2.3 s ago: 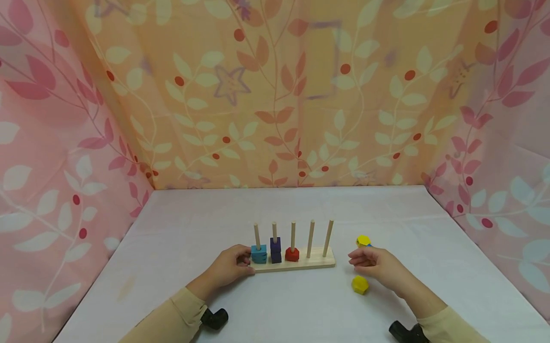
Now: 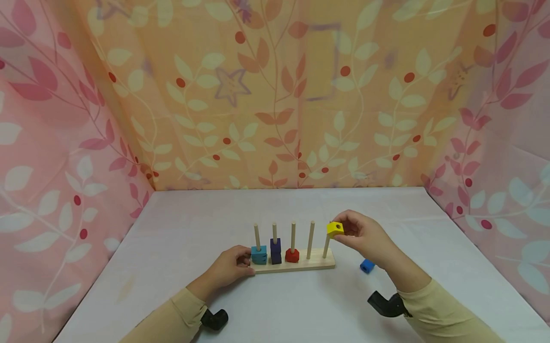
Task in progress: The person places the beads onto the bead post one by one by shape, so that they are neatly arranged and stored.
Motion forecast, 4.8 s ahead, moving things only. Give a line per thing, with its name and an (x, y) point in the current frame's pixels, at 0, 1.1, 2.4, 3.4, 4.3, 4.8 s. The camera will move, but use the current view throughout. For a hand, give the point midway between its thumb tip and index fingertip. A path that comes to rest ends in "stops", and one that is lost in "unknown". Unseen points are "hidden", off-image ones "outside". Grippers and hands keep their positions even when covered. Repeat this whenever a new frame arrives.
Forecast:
yellow hexagonal bead: (335, 229) (294, 216) (292, 244) (293, 249) stops
right hand: (332, 233) (292, 216) (296, 244) (301, 245) (345, 235) (365, 233)

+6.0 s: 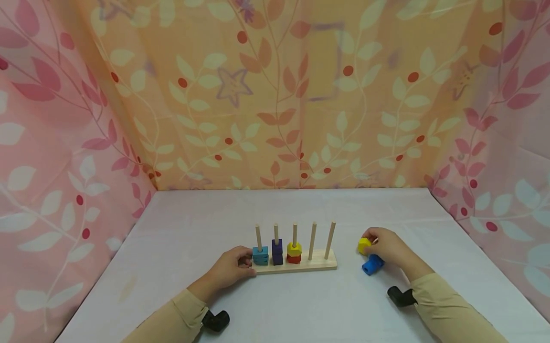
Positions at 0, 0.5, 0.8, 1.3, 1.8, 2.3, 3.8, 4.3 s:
yellow hexagonal bead: (364, 246) (357, 231) (352, 219) (317, 212) (297, 217) (295, 223) (294, 241) (295, 242)
right hand: (363, 248) (354, 231) (348, 221) (316, 215) (296, 218) (294, 223) (297, 240) (304, 238)

